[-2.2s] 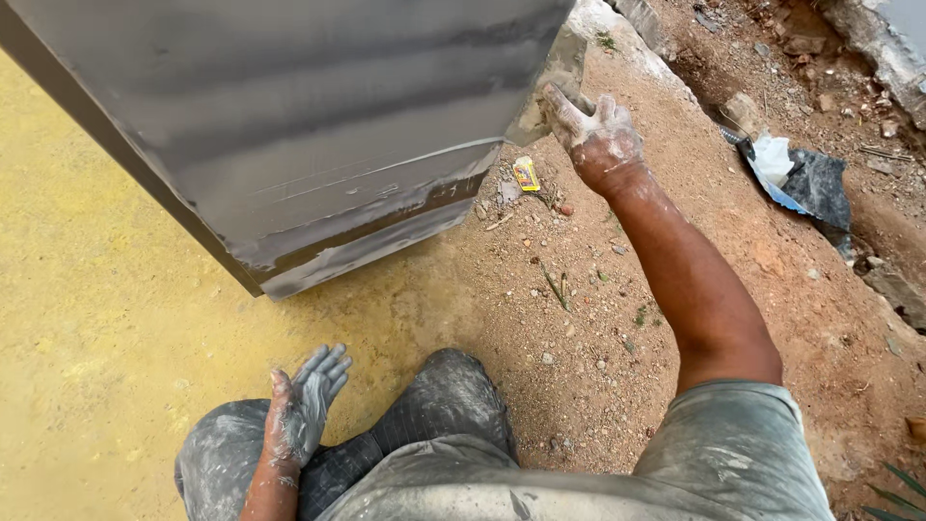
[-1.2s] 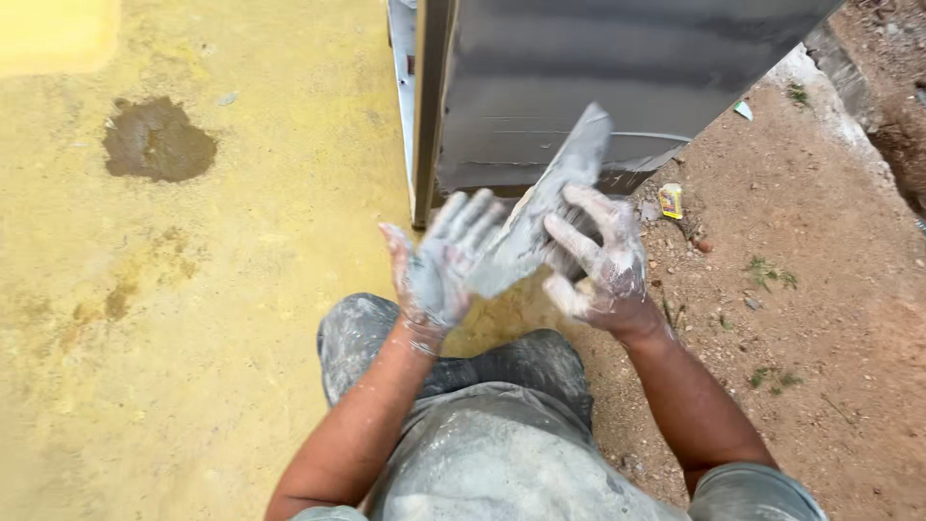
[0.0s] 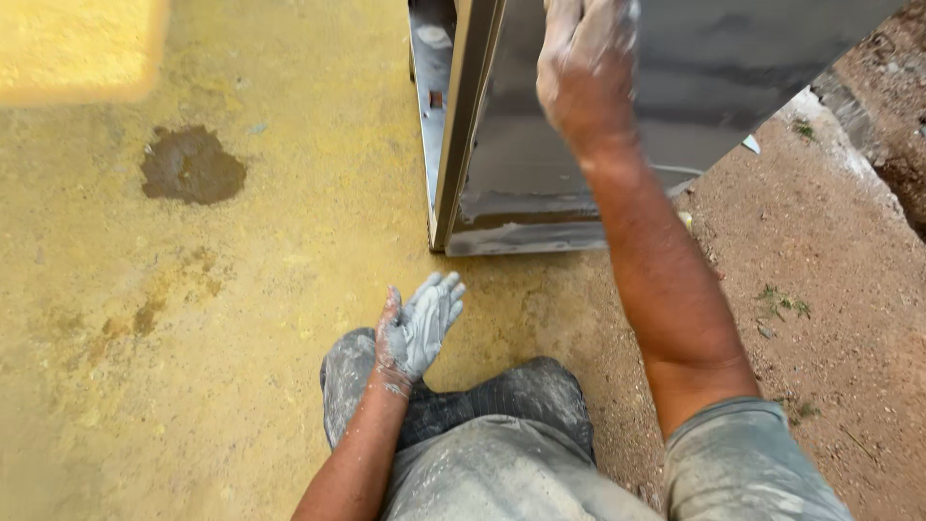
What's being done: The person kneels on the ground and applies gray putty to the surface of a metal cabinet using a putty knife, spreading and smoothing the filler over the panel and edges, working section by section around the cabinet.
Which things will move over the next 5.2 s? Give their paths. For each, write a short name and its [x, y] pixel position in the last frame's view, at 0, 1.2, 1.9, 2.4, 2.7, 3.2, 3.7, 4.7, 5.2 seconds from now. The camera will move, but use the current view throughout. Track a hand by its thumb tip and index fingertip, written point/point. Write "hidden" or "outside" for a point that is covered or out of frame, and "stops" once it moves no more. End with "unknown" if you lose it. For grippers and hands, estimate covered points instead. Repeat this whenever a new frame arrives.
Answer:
wide metal putty knife: hidden [701, 201] [556, 346] [511, 320] [666, 226] [487, 208] [401, 209] [619, 260] [524, 295]
left hand: [382, 275]/[440, 261] [408, 294]/[432, 299] [544, 319]/[546, 300] [426, 252]/[445, 255] [373, 301]/[417, 308] [385, 309]/[427, 310] [402, 303]/[431, 300] [498, 306]/[513, 310] [484, 253]/[541, 245]
right hand: [551, 61]/[587, 3] [703, 212]/[709, 184] [562, 371]/[543, 350] [545, 333]/[509, 325] [675, 224]/[655, 214] [473, 180]/[530, 183] [376, 203]/[425, 185] [609, 292]/[623, 256] [554, 343]/[537, 314]

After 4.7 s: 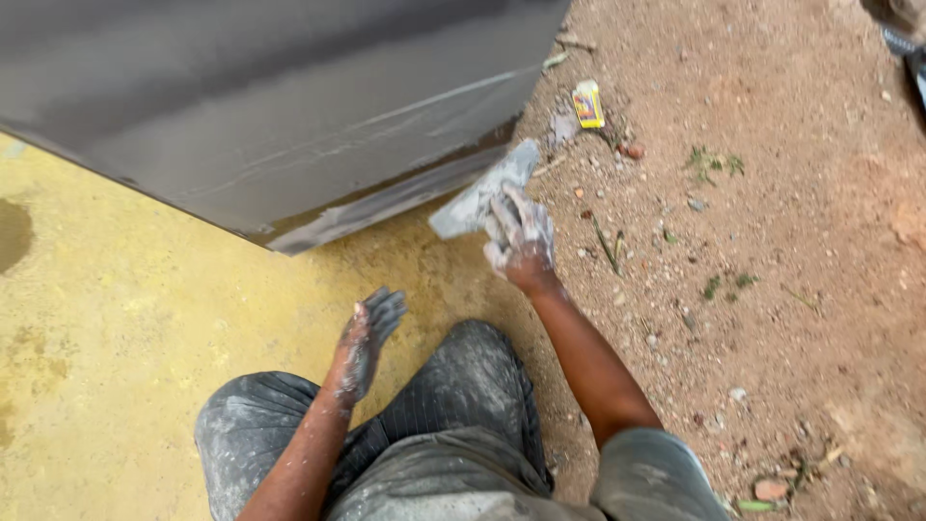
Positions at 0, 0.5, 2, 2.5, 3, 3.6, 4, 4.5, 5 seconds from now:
wide metal putty knife: [489, 194] [345, 313] [559, 55] [610, 92] [386, 376] [275, 371] [374, 334] [329, 352] outside
left hand: [354, 304]/[388, 288] [258, 290]/[343, 244] [311, 323]/[366, 305] [275, 329]/[333, 282] [306, 292]/[378, 234] [139, 375]/[262, 298] [171, 416]/[274, 284] [267, 287]/[311, 242] [341, 282]/[386, 273]
right hand: [490, 236]/[490, 191] [405, 355]/[361, 339] [573, 104]/[545, 69] [613, 150]/[610, 88] [412, 395]/[380, 352] [355, 401]/[274, 404] [402, 382]/[370, 335] [378, 362]/[317, 332] outside

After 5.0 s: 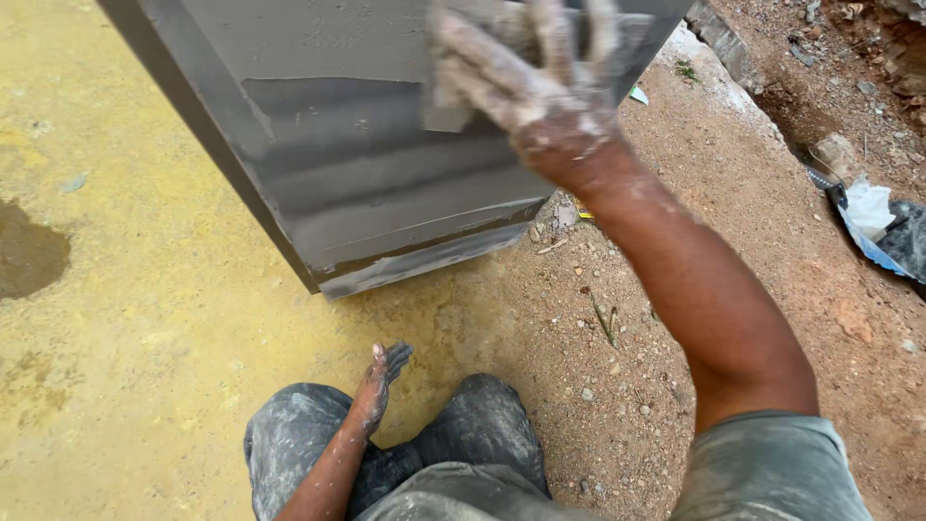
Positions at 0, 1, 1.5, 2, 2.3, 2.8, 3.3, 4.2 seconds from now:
wide metal putty knife: [466, 51] [391, 384] [265, 12] [584, 8] [703, 3] [548, 201] [374, 404] [438, 364]
left hand: [381, 328]/[413, 327] [322, 272]/[309, 240] [336, 336]/[386, 330] [391, 325]/[426, 329] [411, 329]/[438, 336] [370, 298]/[446, 264] [248, 335]/[329, 273] [268, 440]/[323, 361]
right hand: [500, 75]/[466, 65] [432, 387]/[398, 382] [351, 111]/[292, 59] [609, 85]/[582, 39] [715, 74]/[689, 38] [576, 250]/[570, 211] [427, 418]/[382, 416] [431, 385]/[423, 342]

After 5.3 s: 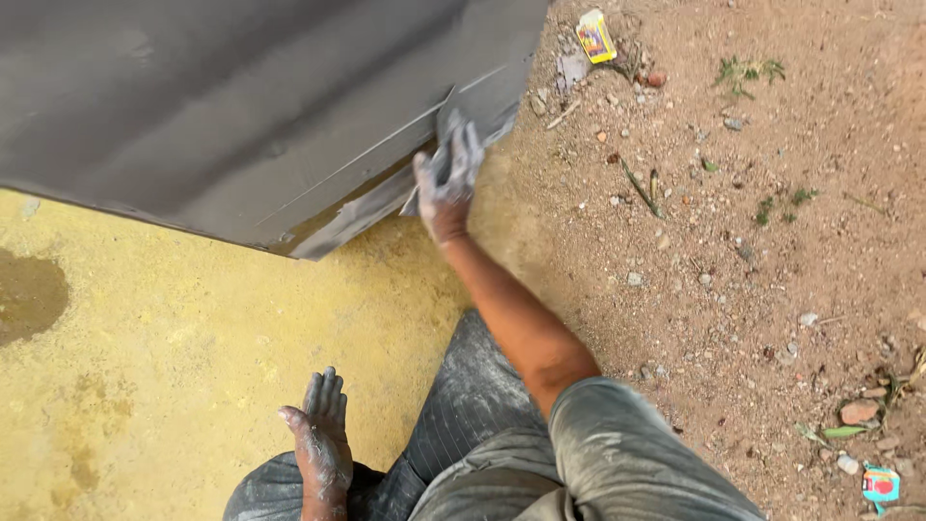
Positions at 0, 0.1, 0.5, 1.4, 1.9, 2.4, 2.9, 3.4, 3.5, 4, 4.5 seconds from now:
wide metal putty knife: [440, 149] [387, 183] [247, 266] [370, 360] [260, 190] [485, 72] [614, 1] [518, 246] [486, 323] [392, 266] [423, 347]
left hand: [279, 410]/[316, 376] [269, 417]/[309, 377] [239, 481]/[265, 428] [113, 434]/[178, 322] [230, 378]/[284, 319] [262, 351]/[315, 304] [288, 342]/[336, 307] [392, 303]/[443, 234] [402, 291]/[459, 224] [254, 343]/[374, 265] [229, 358]/[295, 262]
right hand: [418, 148]/[463, 114] [360, 186]/[408, 150] [204, 266]/[271, 226] [412, 350]/[381, 361] [329, 210]/[272, 203] [526, 104]/[473, 81] [632, 56]/[604, 15] [556, 288]/[530, 256] [524, 346]/[485, 318] [433, 317]/[398, 316] [451, 377]/[418, 358]

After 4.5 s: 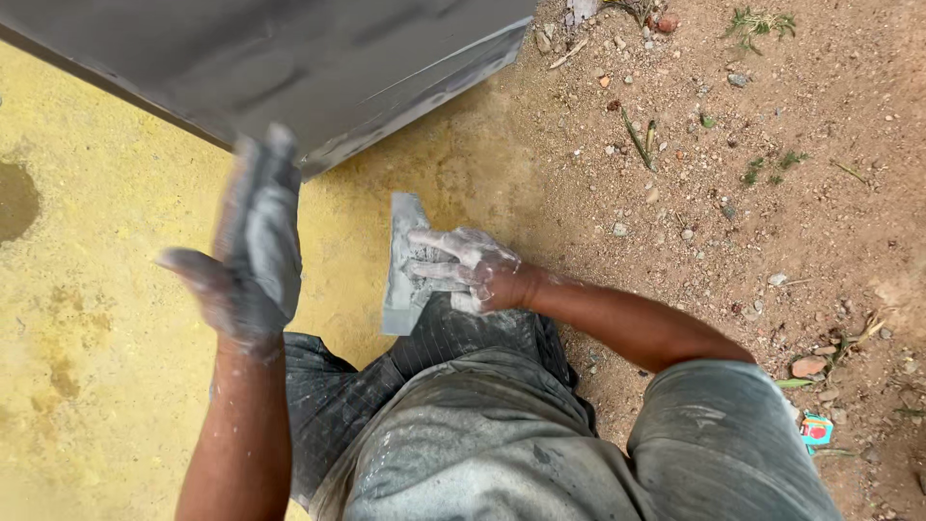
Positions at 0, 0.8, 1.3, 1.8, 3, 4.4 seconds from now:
wide metal putty knife: [412, 265] [492, 123] [339, 152] [208, 220] [515, 96] [306, 134]
left hand: [220, 234]/[288, 157] [260, 292]/[287, 271] [215, 371]/[243, 316] [169, 407]/[201, 346] [313, 239]/[362, 230] [224, 273]/[277, 222]
right hand: [438, 297]/[407, 274] [507, 132]/[488, 121] [310, 150]/[363, 116] [193, 245]/[209, 195] [515, 85]/[504, 75] [369, 149]/[314, 145]

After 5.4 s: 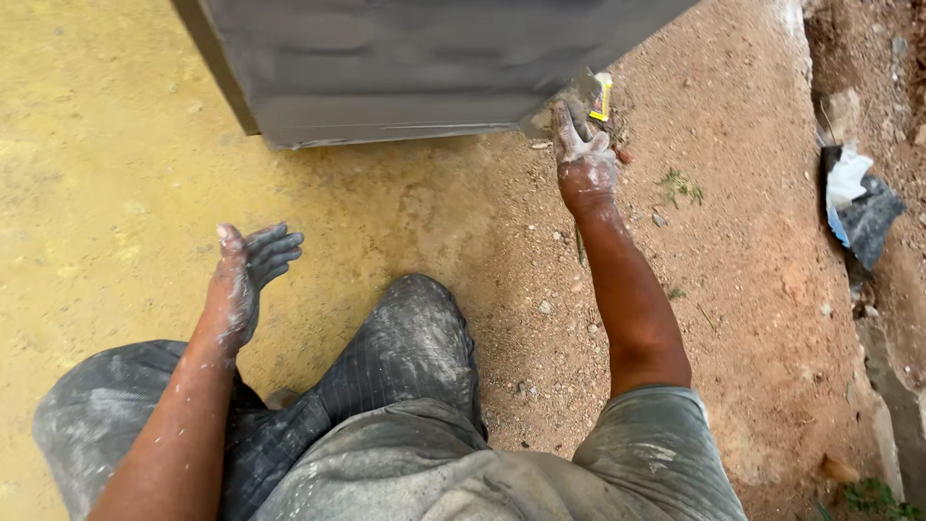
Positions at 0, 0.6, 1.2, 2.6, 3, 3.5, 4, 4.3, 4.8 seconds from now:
wide metal putty knife: [564, 104] [503, 219] [451, 176] [491, 158] [348, 153] [149, 159] [319, 149] [423, 144] [568, 146]
left hand: [223, 231]/[284, 229] [359, 241]/[412, 202] [244, 205]/[378, 182] [146, 268]/[182, 250] [122, 339]/[174, 294] [47, 406]/[79, 328] [172, 337]/[183, 287] [209, 328]/[213, 293] [262, 306]/[256, 282]
right hand: [572, 138]/[560, 98] [515, 268]/[505, 228] [442, 247]/[442, 209] [491, 175]/[478, 157] [320, 136]/[385, 129] [118, 152]/[160, 112] [336, 186]/[304, 155] [441, 163]/[415, 143] [558, 191]/[552, 158]

